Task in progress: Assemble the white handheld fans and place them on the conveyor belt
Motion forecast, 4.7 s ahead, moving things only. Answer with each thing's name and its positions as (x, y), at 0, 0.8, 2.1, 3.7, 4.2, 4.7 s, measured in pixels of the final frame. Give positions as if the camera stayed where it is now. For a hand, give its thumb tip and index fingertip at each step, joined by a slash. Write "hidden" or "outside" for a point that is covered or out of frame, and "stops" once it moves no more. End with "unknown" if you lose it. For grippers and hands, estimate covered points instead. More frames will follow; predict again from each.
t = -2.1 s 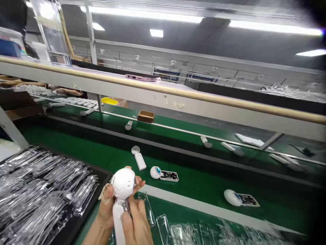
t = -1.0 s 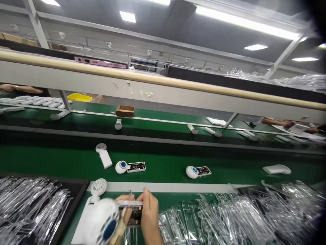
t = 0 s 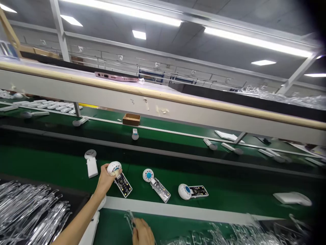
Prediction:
white handheld fan: (120, 179) (125, 212) (94, 165) (61, 167) stops
white handheld fan: (193, 192) (193, 192) (193, 192) (141, 219) (140, 220) (135, 239)
clear plastic cover: (131, 222) (131, 210) hidden hidden hidden hidden
left hand: (122, 168)/(111, 164) (131, 184)/(121, 181) (105, 162)/(91, 160) (140, 178)/(136, 179) (147, 209)/(143, 197) (153, 223)/(146, 213)
right hand: (139, 225)/(132, 216) (130, 215)/(135, 193) outside/(154, 234) unknown

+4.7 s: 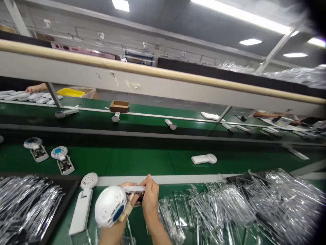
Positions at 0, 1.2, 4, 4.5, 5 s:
white handheld fan: (121, 201) (93, 191) hidden (67, 157) (67, 157)
white handheld fan: (204, 159) (204, 159) (158, 155) (146, 154) (114, 186)
left hand: (138, 189)/(133, 183) (81, 168)/(90, 165) (166, 167)/(170, 157) (132, 142)/(132, 139) (109, 160)/(109, 152)
right hand: (150, 173)/(141, 187) (128, 201)/(120, 197) unknown

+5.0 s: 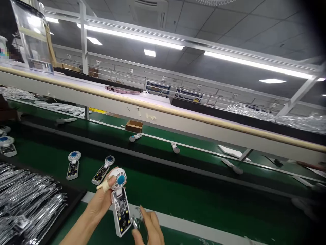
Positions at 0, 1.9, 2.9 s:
white handheld fan: (121, 201) (134, 174) (108, 174)
left hand: (116, 176)/(117, 169) (132, 174)/(124, 172) (112, 237)/outside

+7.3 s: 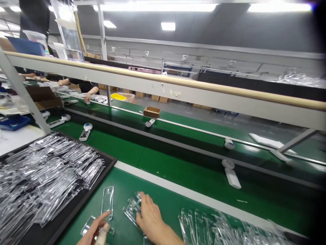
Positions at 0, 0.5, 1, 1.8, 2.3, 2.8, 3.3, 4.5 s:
stack of clear plastic covers: (135, 205) (146, 201) (161, 227) outside outside outside outside outside
clear plastic cover: hidden (139, 216) (145, 211) outside hidden hidden hidden hidden
right hand: (140, 214)/(141, 193) (143, 211)/(147, 202) unknown

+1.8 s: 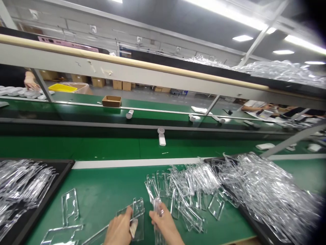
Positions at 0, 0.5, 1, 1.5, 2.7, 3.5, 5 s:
stack of clear plastic covers: (158, 219) (154, 219) (154, 216) (162, 189) (164, 191) (162, 177) (158, 181)
clear plastic cover: (70, 206) (70, 206) (70, 206) (70, 206) (70, 206) hidden (70, 193)
left hand: (132, 217)/(132, 214) (136, 207)/(135, 214) (149, 213)/(144, 215) (146, 184)/(144, 184) (160, 179)/(155, 182) (151, 179)/(151, 182) (56, 206)/(82, 189)
right hand: (149, 209)/(154, 206) (149, 207)/(149, 202) (153, 214)/(147, 205) (158, 194)/(163, 181) (161, 181)/(160, 179) (160, 181)/(168, 172) (141, 207)/(132, 193)

